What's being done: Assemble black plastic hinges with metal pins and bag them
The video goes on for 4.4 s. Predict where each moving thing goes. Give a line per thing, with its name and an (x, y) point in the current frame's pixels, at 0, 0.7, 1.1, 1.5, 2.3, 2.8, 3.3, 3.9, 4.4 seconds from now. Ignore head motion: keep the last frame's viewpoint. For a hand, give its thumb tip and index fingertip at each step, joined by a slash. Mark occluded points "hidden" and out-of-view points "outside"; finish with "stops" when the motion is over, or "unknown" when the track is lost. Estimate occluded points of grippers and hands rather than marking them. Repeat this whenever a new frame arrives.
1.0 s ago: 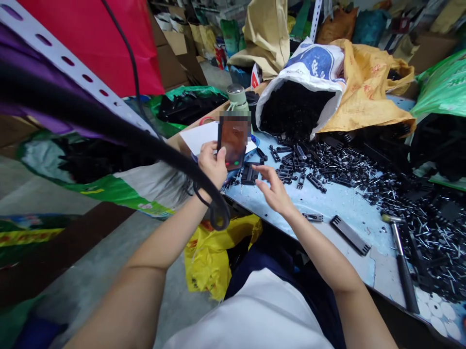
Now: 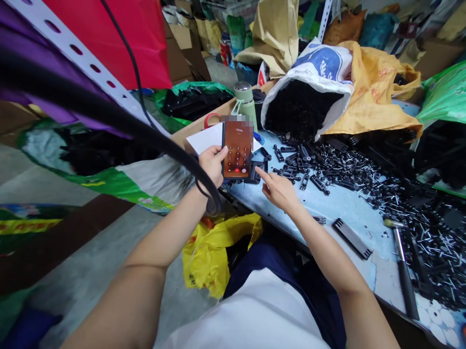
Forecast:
smartphone: (237, 148) (227, 145) (239, 155) (241, 146) (248, 154) hidden hidden hidden hidden
white folded cardboard sheet: (208, 141) (208, 141) (208, 141) (216, 133) (247, 143) (286, 164) stops
wide black hinge plate: (352, 238) (352, 238) (352, 238) (352, 238) (352, 238) (338, 232) (338, 240) (339, 221) (337, 223)
short black forked link: (319, 220) (319, 220) (319, 220) (319, 220) (319, 220) (319, 220) (331, 220) hidden hidden
left hand: (229, 144)/(226, 151) (216, 143)/(216, 148) (242, 162)/(241, 159) (239, 153)/(239, 145) (240, 154)/(236, 152) (295, 205)/(297, 199) (325, 225)/(333, 217) (330, 224)/(338, 211) (328, 219)/(336, 212)
right hand: (265, 185)/(255, 169) (247, 191)/(238, 172) (268, 202)/(264, 185) (274, 211)/(273, 195) (292, 228)/(290, 218) (327, 231)/(328, 221) (339, 225)/(333, 212) (333, 228)/(336, 207) (328, 228)/(334, 207)

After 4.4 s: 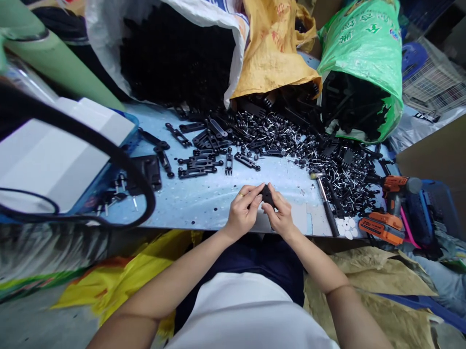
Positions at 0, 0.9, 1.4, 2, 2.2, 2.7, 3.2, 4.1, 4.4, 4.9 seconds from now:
wide black hinge plate: (268, 197) (261, 215) (261, 214) (267, 216) (261, 207) (249, 211) (246, 212) (261, 208) stops
long black forked arm: hidden (322, 136) (306, 156) (283, 194) (290, 205) (282, 221) (283, 220) (290, 221) stops
small metal pin: hidden hidden hidden hidden hidden hidden hidden hidden (295, 172) (293, 189)
left hand: (257, 197)/(265, 185) (246, 215)/(237, 199) (245, 217)/(241, 203) (261, 215)/(271, 210) (256, 211)/(262, 204) (273, 224)/(270, 206) (269, 224)/(266, 210) (263, 168)/(265, 168) (237, 195)/(240, 199) (236, 198)/(242, 204)
right hand: (262, 205)/(263, 181) (319, 142)/(326, 137) (318, 170)/(315, 164) (287, 200)/(287, 194) (288, 211)/(290, 204) (276, 226)/(280, 220) (279, 221)/(280, 216) (301, 176)/(298, 174) (301, 173)/(298, 170) (293, 191)/(292, 191)

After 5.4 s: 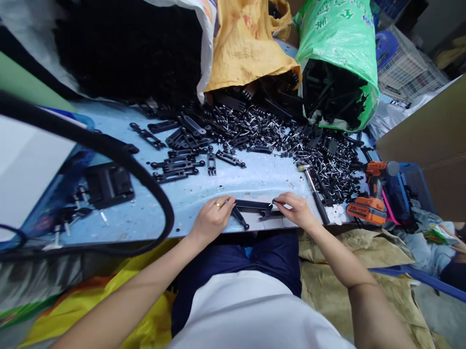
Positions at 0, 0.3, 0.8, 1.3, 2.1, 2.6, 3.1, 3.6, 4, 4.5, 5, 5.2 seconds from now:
left hand: (231, 205)/(237, 200) (230, 208)/(239, 196) (211, 199)/(214, 185) (226, 211)/(227, 194) (228, 210)/(231, 192) (229, 209)/(231, 193) (228, 209)/(232, 194) (228, 210)/(232, 194) (228, 209)/(232, 193) (228, 209)/(233, 194) (168, 182)/(162, 165) (98, 170)/(71, 150)
right hand: (276, 203)/(272, 204) (276, 208)/(271, 207) (272, 217)/(268, 206) (268, 222)/(269, 206) (269, 219)/(268, 204) stops

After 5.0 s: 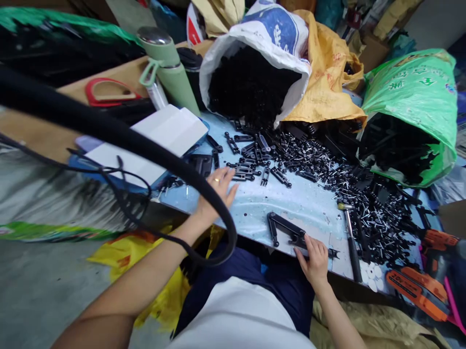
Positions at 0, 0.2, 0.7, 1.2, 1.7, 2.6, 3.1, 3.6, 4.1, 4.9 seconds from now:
wide black hinge plate: (287, 226) (288, 225) (288, 227) (286, 234) outside (298, 190) stops
long black forked arm: (313, 249) (314, 249) (308, 244) (307, 249) (312, 339) (299, 184) stops
wide black hinge plate: hidden hidden hidden hidden hidden (342, 141) (294, 216) (300, 229) (296, 222) (299, 224)
short black forked link: hidden hidden hidden hidden hidden hidden hidden (270, 201) (272, 220) (264, 218)
left hand: (236, 185)/(236, 171) (202, 163)/(195, 146) (271, 220)/(279, 207) (298, 226)/(282, 225) outside/(301, 320) (286, 175)/(285, 163) (262, 159)/(257, 160) (272, 204)/(272, 199) (272, 222)/(274, 214) (185, 158)/(175, 140)
right hand: (298, 247)/(304, 233) (298, 247)/(305, 233) (305, 246)/(317, 237) (314, 258)/(320, 255) (313, 337)/(285, 292) (332, 144)/(336, 145) (306, 205)/(304, 206) (313, 227)/(308, 219) (297, 231)/(294, 211) (294, 234)/(302, 218)

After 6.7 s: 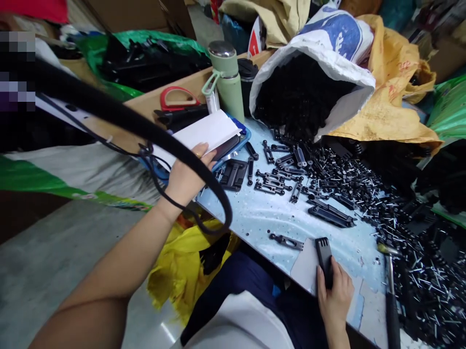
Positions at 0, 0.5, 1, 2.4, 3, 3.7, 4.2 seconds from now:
smartphone: (225, 148) (223, 146) hidden (224, 148) (211, 132) (216, 146) (213, 149)
white folded cardboard sheet: (197, 138) (195, 131) (198, 148) (193, 137) (205, 145) (194, 132) (190, 132)
wide black hinge plate: (325, 261) (325, 261) (321, 254) stops
left hand: (210, 160)/(216, 154) (206, 161)/(211, 146) (283, 241)/(288, 228) (205, 161)/(214, 144) (196, 142)/(209, 125) (207, 153)/(209, 133) (204, 148)/(208, 137)
right hand: (319, 271)/(330, 256) (320, 271)/(329, 258) (316, 258)/(326, 245) (320, 259)/(325, 245) stops

